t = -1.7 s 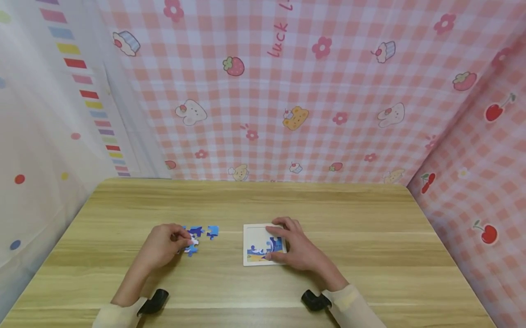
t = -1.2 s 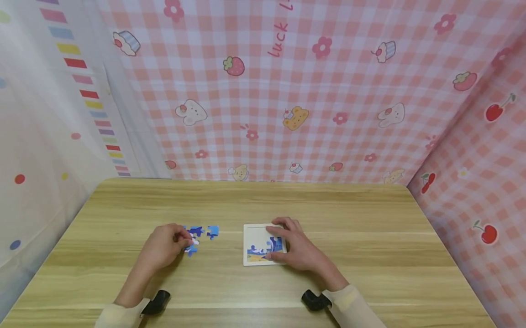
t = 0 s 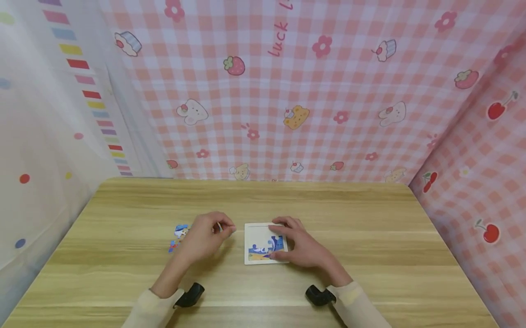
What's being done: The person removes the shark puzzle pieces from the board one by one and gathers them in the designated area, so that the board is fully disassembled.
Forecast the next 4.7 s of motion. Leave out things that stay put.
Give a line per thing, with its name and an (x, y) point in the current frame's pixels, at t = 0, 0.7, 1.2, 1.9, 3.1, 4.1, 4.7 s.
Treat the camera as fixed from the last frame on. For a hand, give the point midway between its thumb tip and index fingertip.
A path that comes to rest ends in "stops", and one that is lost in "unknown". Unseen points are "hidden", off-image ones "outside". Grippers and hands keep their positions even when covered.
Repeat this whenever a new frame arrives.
blue puzzle piece with dark shark pattern: (277, 242) (277, 242) (278, 242) (277, 241) (206, 238) (211, 244) (212, 245)
left hand: (235, 226) (268, 235) (271, 237) (271, 234) (204, 233) (209, 239) (210, 238)

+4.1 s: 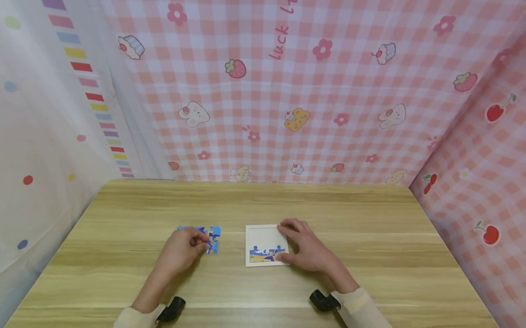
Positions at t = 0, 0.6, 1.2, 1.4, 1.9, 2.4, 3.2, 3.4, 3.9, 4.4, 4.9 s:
left hand: (209, 241) (211, 240) (240, 241) (250, 245) (256, 250) stops

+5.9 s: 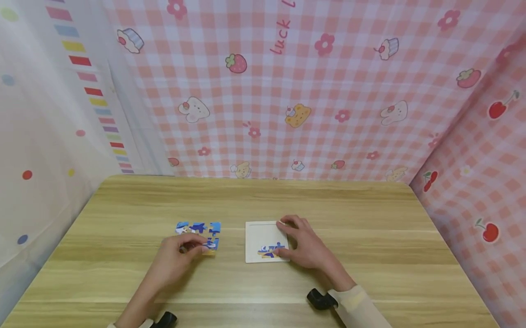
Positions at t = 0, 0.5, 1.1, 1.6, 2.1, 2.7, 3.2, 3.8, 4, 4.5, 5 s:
blue, white and yellow corner puzzle piece: (209, 249) (180, 256) (172, 261) stops
left hand: (209, 243) (182, 248) (174, 254) (174, 254) (185, 243) (237, 241) (262, 244) (267, 248) (267, 248) (267, 247) (263, 244)

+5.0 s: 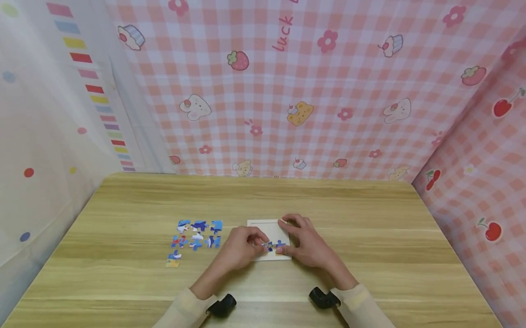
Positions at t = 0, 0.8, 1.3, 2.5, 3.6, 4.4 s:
blue and yellow edge puzzle piece with fin: (268, 246) (236, 242) (206, 252) (191, 260) stops
left hand: (264, 242) (235, 238) (205, 245) (193, 250) (250, 238) (278, 243)

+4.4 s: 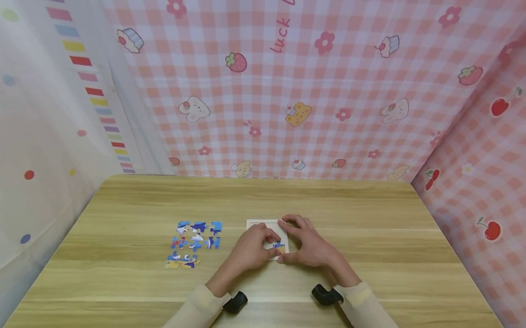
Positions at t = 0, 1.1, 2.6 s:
orange and blue corner puzzle piece: (279, 249) (269, 247) (210, 260)
left hand: (278, 244) (266, 239) (212, 249)

